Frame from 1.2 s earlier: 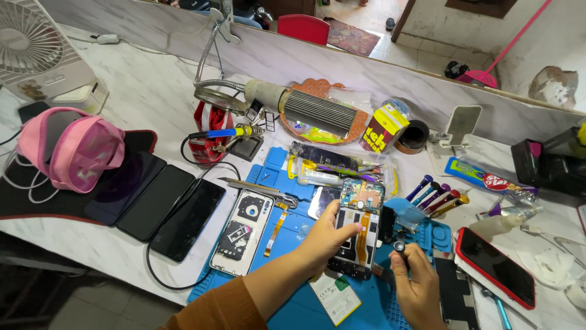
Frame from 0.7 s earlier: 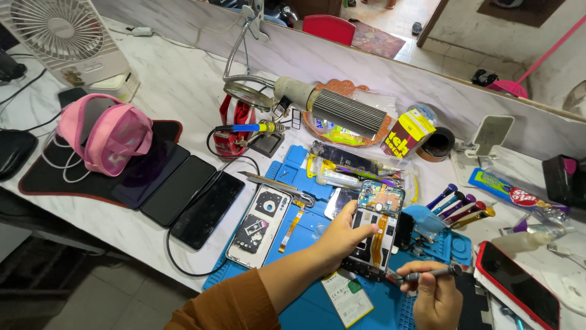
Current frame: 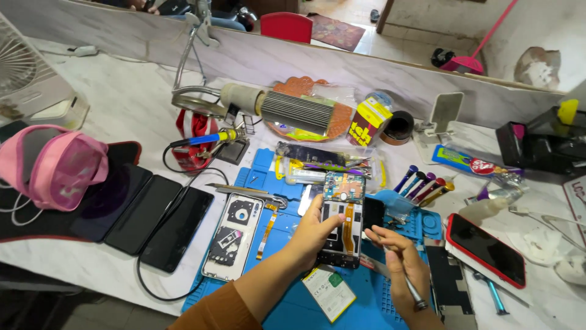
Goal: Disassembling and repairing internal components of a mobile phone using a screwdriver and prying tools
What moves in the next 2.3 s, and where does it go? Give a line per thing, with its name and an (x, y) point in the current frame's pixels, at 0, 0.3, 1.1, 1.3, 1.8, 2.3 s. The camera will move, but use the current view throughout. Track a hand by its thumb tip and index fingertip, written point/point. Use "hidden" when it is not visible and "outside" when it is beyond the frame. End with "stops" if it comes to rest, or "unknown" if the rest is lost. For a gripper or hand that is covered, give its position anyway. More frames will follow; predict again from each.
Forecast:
silver precision screwdriver: (410, 286) (408, 287) (408, 269) (414, 271) (404, 268) (412, 269)
left hand: (345, 215)/(343, 198) (346, 213)/(329, 190) (346, 214)/(335, 189) (345, 215)/(332, 187) (348, 216)/(338, 192) (346, 212)/(335, 187)
right hand: (389, 251)/(377, 241) (383, 253)/(372, 241) (387, 251)/(384, 255) (399, 252)/(395, 255) (385, 252)/(383, 254) (398, 257)/(392, 252)

